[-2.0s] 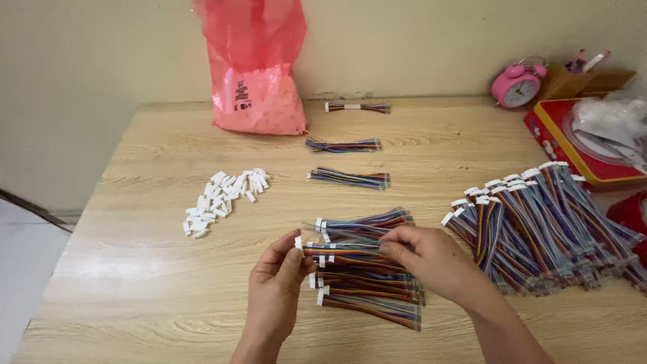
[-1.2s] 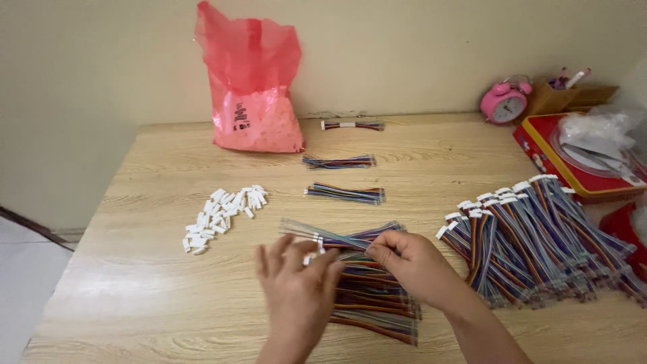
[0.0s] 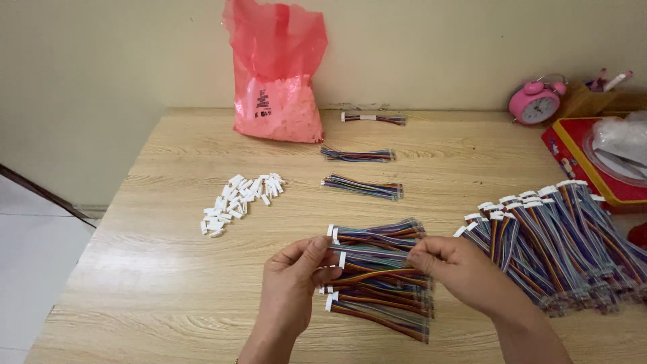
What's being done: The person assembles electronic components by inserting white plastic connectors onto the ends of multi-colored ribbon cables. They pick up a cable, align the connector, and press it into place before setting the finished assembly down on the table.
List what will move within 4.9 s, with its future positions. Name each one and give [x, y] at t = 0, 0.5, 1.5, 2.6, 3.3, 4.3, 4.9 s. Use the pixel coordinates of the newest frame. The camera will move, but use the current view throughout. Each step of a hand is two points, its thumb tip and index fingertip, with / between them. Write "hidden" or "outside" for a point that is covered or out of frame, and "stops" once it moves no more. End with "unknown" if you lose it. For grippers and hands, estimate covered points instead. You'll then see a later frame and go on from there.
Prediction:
multi-colored ribbon cable: [376, 252] [373, 256] [370, 262] [374, 263] [376, 261] [397, 258] [388, 269]
left hand: [318, 241]/[329, 242] [349, 254]/[357, 252] [345, 253]/[354, 261] [347, 254]/[356, 264] [349, 254]/[360, 258] [350, 276]/[357, 277] [341, 260]/[352, 264]
right hand: [412, 257]/[409, 268] [361, 261]/[360, 259] [372, 264]/[377, 274] [375, 268]/[381, 275] [367, 262]/[371, 266] [375, 254]/[378, 262] [365, 271]/[374, 274]

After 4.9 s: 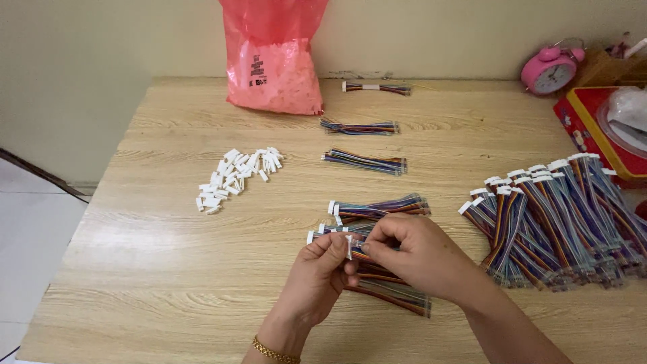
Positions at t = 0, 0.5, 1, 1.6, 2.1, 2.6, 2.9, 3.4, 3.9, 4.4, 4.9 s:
multi-colored ribbon cable: [390, 247] [394, 247] [397, 249] [400, 248] [400, 250] [407, 254] [402, 248] [404, 249] [404, 248] [400, 248] [390, 241]
left hand: [341, 238]/[353, 242] [341, 238]/[356, 242] [340, 236]/[355, 242] [340, 235]/[358, 240] [345, 240]/[353, 249] [344, 236]/[358, 248] [345, 242]/[351, 253] [352, 242]/[362, 244] [354, 247]/[361, 246] [354, 247]/[360, 250] [346, 242]/[352, 251]

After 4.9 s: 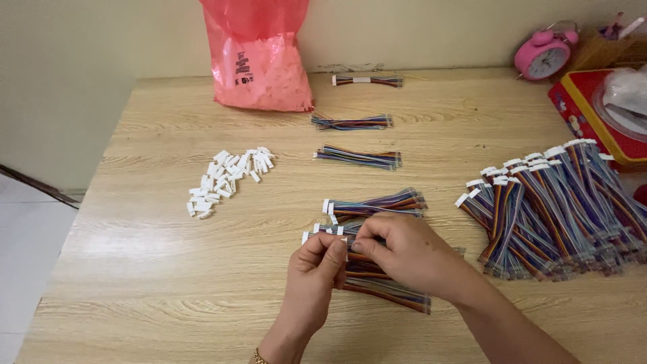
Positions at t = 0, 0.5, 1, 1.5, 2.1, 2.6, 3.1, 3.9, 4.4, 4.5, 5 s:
multi-colored ribbon cable: [382, 244] [375, 224] [368, 206] [369, 211] [373, 212] [369, 229] [369, 229] [369, 229] hidden hidden hidden
white plastic connector: [344, 243] [339, 232] [329, 233] [329, 237] [330, 235] hidden hidden hidden hidden hidden hidden
multi-colored ribbon cable: [359, 157] [359, 157] [356, 156] [354, 154] [383, 109] [320, 214] [323, 229] [334, 244] [345, 248] [351, 251] [360, 246]
blue-purple ribbon cable: hidden hidden [356, 157] [355, 155] [382, 111] [327, 207] [331, 224] [346, 222] [355, 222] [363, 249] [376, 232]
left hand: [340, 243]/[346, 252] [335, 233]/[343, 236] [320, 232]/[318, 220] [326, 242]/[327, 234] [329, 246]/[329, 233] [351, 238]/[360, 238] [355, 245]/[364, 256] [324, 231]/[339, 233] [307, 228]/[318, 229] [319, 228]/[323, 246] [335, 240]/[341, 251]
right hand: [355, 246]/[363, 246] [351, 233]/[354, 236] [386, 171]/[388, 152] [383, 173]/[390, 152] [408, 115]/[410, 120] [377, 234]/[366, 229] [379, 254]/[373, 247] [395, 256]/[386, 248] [393, 241]/[396, 232] [383, 238]/[391, 218] [351, 246]/[344, 240]

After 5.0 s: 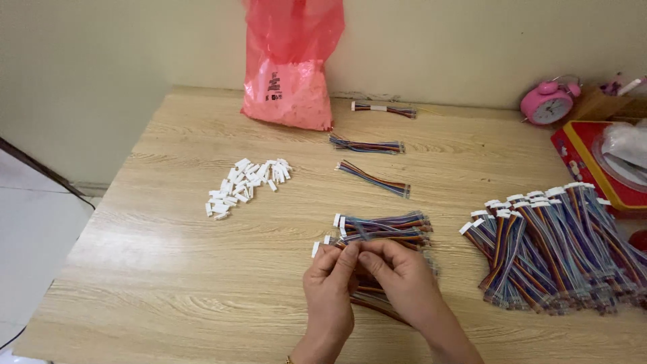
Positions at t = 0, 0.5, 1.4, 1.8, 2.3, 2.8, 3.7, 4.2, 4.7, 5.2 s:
multi-colored ribbon cable: [379, 255] [384, 263] [381, 255] [380, 251] [373, 237] [385, 223] [389, 244] [400, 264] stops
blue-purple ribbon cable: [391, 244] [403, 231] hidden hidden [366, 218] [370, 211] [381, 221] [394, 231] [398, 234] [404, 237]
white plastic connector: [272, 185] [272, 185] [272, 185] [272, 185] [272, 185] [272, 183] [331, 234] [342, 250] [345, 252] [346, 253]
left hand: [352, 249]/[356, 259] [354, 253]/[362, 254] [346, 248]/[351, 246] [344, 246]/[355, 249] [331, 246]/[337, 219] [277, 182]/[267, 180] [325, 232]/[335, 218] [334, 249]/[344, 235] [335, 250]/[346, 237] [336, 250]/[348, 239]
right hand: [365, 256]/[358, 249] [375, 263]/[378, 265] [358, 256]/[351, 252] [359, 253]/[361, 260] [351, 236]/[350, 244] [358, 227]/[359, 237] [361, 243]/[362, 249] [367, 262]/[370, 269] stops

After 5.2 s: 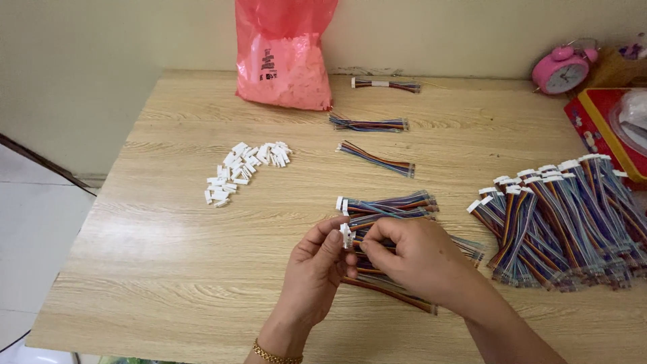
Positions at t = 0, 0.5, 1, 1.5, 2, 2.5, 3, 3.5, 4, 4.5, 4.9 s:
multi-colored ribbon cable: [404, 247] [409, 246] [413, 244] [416, 244] [418, 243] [421, 243] stops
blue-purple ribbon cable: [404, 215] [413, 218] [417, 218] [422, 221] [430, 224] [433, 224] [434, 226] [432, 226] [439, 226] [434, 230] [431, 227]
left hand: [335, 232]/[347, 221] [337, 232]/[348, 222] [339, 236]/[347, 225] [341, 235]/[350, 224] [343, 234]/[352, 222] [346, 238]/[353, 224] [343, 237]/[353, 225] [345, 238]/[352, 225] [346, 238]/[355, 226] [349, 240]/[355, 227] [353, 243]/[359, 232]

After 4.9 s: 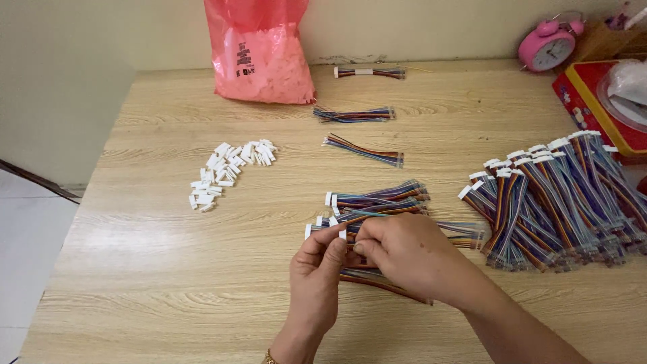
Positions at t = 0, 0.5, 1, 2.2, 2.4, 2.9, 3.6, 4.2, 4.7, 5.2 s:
multi-colored ribbon cable: [406, 239] [398, 238] [394, 237] [344, 236] [350, 237] [360, 248] [360, 248] [360, 248] hidden hidden
blue-purple ribbon cable: [417, 220] [401, 222] [390, 222] [353, 217] [352, 210] [333, 224] [334, 238] [369, 234] stops
white plastic connector: [343, 238] [338, 235] [338, 234] [285, 232] [293, 236] [292, 241] hidden hidden hidden hidden
left hand: [341, 241]/[346, 229] [333, 237]/[342, 226] [332, 238]/[339, 227] [279, 235]/[282, 220] [288, 231]/[291, 219] [376, 245]/[372, 236] [346, 240]/[351, 239] [336, 233]/[340, 240] [345, 237]/[351, 244] [344, 233]/[353, 241]
right hand: [358, 246]/[364, 246] [352, 246]/[358, 247] [349, 246]/[353, 252] [392, 232]/[392, 236] [394, 226]/[392, 232] [378, 241]/[378, 251] [394, 251]/[394, 260] [385, 238]/[383, 222] [358, 244]/[358, 248] [363, 243]/[365, 247]

